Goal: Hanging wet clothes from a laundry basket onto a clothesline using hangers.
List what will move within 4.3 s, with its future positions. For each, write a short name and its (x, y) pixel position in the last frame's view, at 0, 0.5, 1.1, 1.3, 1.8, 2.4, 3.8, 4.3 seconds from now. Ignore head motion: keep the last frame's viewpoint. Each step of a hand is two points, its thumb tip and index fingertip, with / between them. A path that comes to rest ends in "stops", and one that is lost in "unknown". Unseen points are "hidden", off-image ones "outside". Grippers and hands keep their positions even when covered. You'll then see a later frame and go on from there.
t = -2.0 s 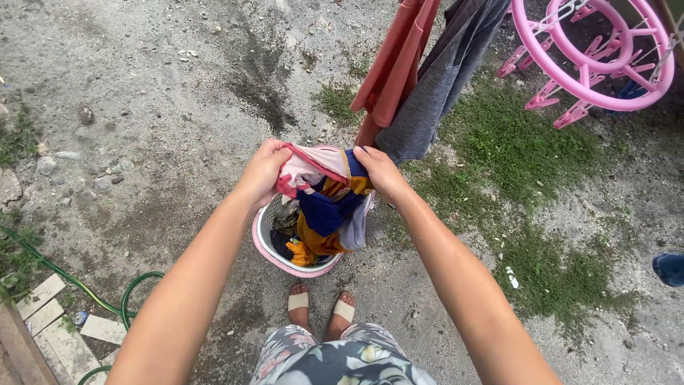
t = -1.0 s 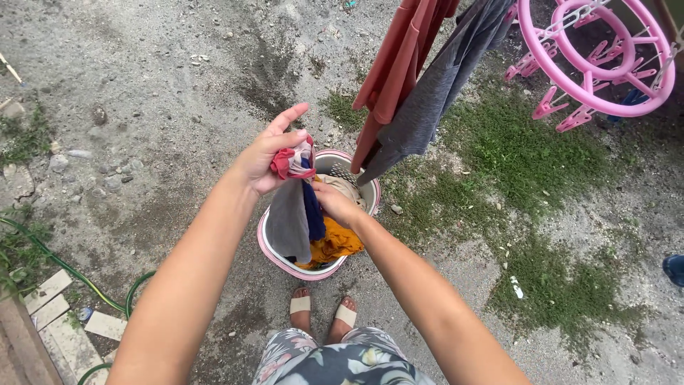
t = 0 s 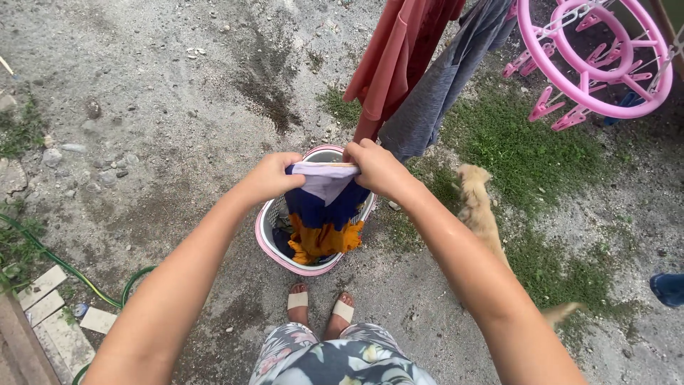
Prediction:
left hand: (303, 181)/(308, 175) (296, 186)/(303, 188) (298, 196)/(301, 198) (304, 195)/(318, 201) (313, 184)/(328, 182) (311, 174)/(311, 177) (284, 222)/(296, 219) (260, 209)/(268, 204)
right hand: (358, 178)/(348, 160) (348, 198)/(341, 189) (358, 199)/(337, 193) (349, 203)/(339, 195) (362, 155)/(360, 171) (365, 166)/(340, 165) (340, 170)/(364, 161) (373, 158)/(380, 151)

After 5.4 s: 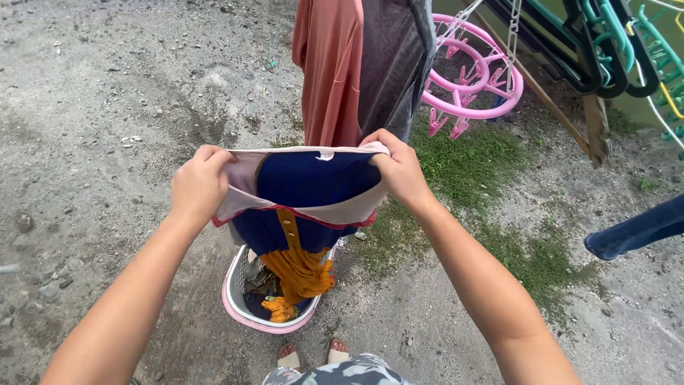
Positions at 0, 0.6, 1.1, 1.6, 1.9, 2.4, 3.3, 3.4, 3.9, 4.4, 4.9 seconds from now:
navy, mustard and lilac blouse: (299, 219) (374, 198) (348, 158) (350, 160) (354, 162) (354, 167) (355, 176) (354, 176) (353, 179) (340, 199) (340, 201)
wooden hanger: (556, 112) (556, 112) (556, 112) (546, 128) (555, 110) (572, 107) (522, 162) (505, 150) (549, 230) (437, 164) (423, 138)
left hand: (221, 169)/(227, 159) (325, 72)/(330, 34) (373, 45)/(375, 33) (360, 50)/(360, 47) (363, 61)/(366, 61) (364, 78)/(365, 74) (367, 84)/(375, 71) (367, 85)/(377, 69) (356, 115)/(360, 103) (337, 154)/(354, 139) (340, 162)/(354, 150)
right hand: (374, 157)/(364, 150) (456, 156)/(451, 130) (595, 43)/(595, 31) (553, 47)/(590, 38) (567, 22)/(588, 25) (597, 32)/outside (572, 94)/(577, 88) (562, 103)/(565, 102) (580, 148)/(548, 171) (470, 130)/(449, 142) (470, 135)/(451, 139)

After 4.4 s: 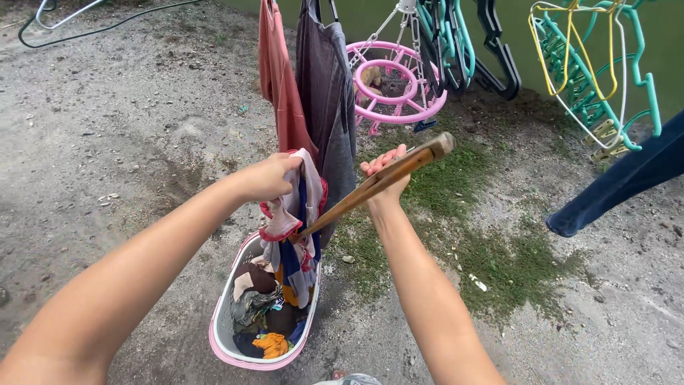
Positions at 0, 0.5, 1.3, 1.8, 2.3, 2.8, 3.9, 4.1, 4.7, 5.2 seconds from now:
navy, mustard and lilac blouse: (293, 230) (289, 232) (303, 237) (294, 235) (289, 245) (292, 239) (272, 252) (268, 250) (274, 257) (279, 251)
wooden hanger: (379, 182) (365, 158) (339, 171) (339, 147) (326, 178) (332, 183) (254, 171) (246, 164) (264, 180) (255, 174)
left hand: (283, 187)/(297, 170) (282, 195)/(296, 181) (274, 192)/(299, 172) (300, 180)/(318, 160) (252, 187)/(273, 169) (217, 178)/(238, 174) (240, 195)/(235, 200) (231, 183)/(223, 185) (247, 198)/(246, 190) (240, 194)/(228, 202)
right hand: (406, 145)/(388, 159) (410, 148)/(394, 155) (416, 138)/(398, 154) (387, 152)/(369, 162) (393, 149)/(379, 165) (383, 143)/(374, 158) (306, 167)/(306, 167) (320, 150)/(318, 148) (354, 130)/(349, 143) (385, 146)/(379, 165)

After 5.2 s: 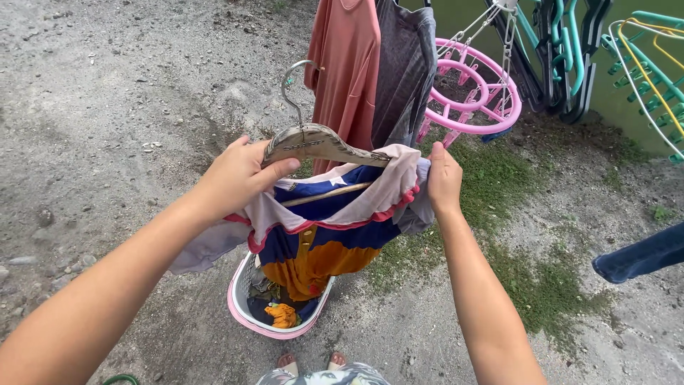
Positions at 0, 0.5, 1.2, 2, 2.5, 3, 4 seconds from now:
navy, mustard and lilac blouse: (315, 230) (317, 237) (315, 235) (342, 224) (328, 224) stops
wooden hanger: (312, 150) (313, 162) (331, 171) (361, 136) (384, 126) (391, 118) (369, 131)
left hand: (294, 167)/(279, 173) (289, 175)/(281, 175) (311, 189)/(308, 180) (257, 201)/(253, 167) (193, 168)/(191, 170) (192, 133)/(197, 116) (337, 159)/(335, 167)
right hand: (439, 147)/(427, 165) (439, 144)/(434, 158) (406, 125)/(404, 138) (400, 155)/(417, 145) (420, 145)/(438, 137) (424, 138)/(441, 131) (444, 107)/(445, 106)

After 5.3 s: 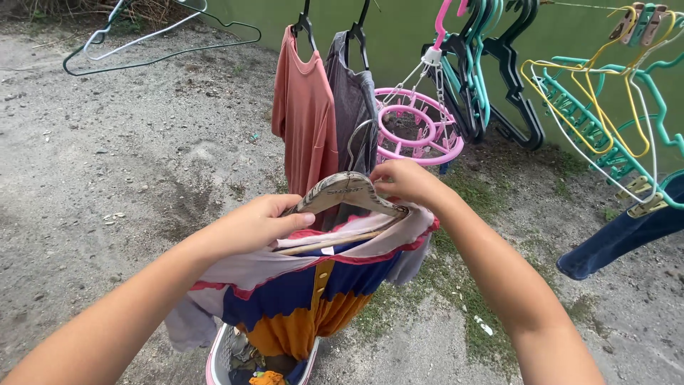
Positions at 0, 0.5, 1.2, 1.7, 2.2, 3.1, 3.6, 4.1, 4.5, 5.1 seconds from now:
navy, mustard and lilac blouse: (310, 283) (377, 259) (447, 213) (477, 187) (452, 187) (421, 195) (481, 170) stops
wooden hanger: (347, 198) (402, 170) (461, 104) (472, 38) (446, 72) (432, 87) (476, 65) stops
pink round clip hanger: (411, 126) (418, 132) (512, 140) (484, 130) (488, 140) (456, 147) (456, 147) (459, 151) (460, 137) (508, 154)
bunch of black and teal hangers: (486, 80) (486, 80) (555, 83) (561, 87) (573, 80) (563, 84) (563, 84) (522, 97) (546, 90) (596, 108)
left hand: (311, 220)/(310, 226) (360, 205)/(356, 217) (416, 140)/(411, 144) (446, 59)/(443, 66) (423, 95)/(421, 101) (412, 118)/(411, 121) (433, 111)/(408, 78) (487, 75)/(484, 64) (505, 48)/(503, 45) (571, 76)/(576, 55)
right hand: (377, 185)/(373, 179) (403, 51)/(437, 20) (462, 64)/(496, 31) (467, 70)/(495, 44) (467, 74)/(494, 44) (418, 54)/(417, 56) (543, 53)/(569, 50) (489, 68)/(515, 58) (515, 54)/(523, 43) (581, 66)/(591, 51)

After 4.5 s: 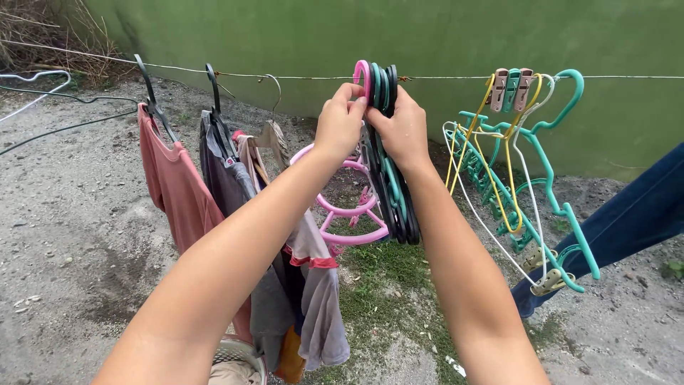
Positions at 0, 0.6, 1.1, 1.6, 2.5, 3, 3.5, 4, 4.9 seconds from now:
navy, mustard and lilac blouse: (312, 273) (312, 273) (312, 273) (312, 273) (284, 299) (253, 306) stops
wooden hanger: (273, 148) (273, 148) (273, 148) (273, 148) (263, 149) (254, 194) (254, 194) hidden hidden
pink round clip hanger: (344, 195) (404, 206) (422, 203) (419, 210) (419, 210) (419, 210) (419, 210) hidden hidden
bunch of black and teal hangers: (390, 155) (463, 163) (508, 164) (510, 170) (510, 170) (510, 170) hidden hidden hidden
left hand: (363, 98)/(364, 93) (442, 121)/(446, 96) (406, 180)/(406, 168) (304, 210)/(288, 150) (285, 200)/(256, 156) (215, 248)/(225, 226) outside outside outside
right hand: (368, 106)/(376, 92) (446, 112)/(454, 94) (505, 121)/(530, 95) (542, 150)/(559, 125) (283, 241)/(282, 218) (264, 268)/(282, 223) outside outside outside

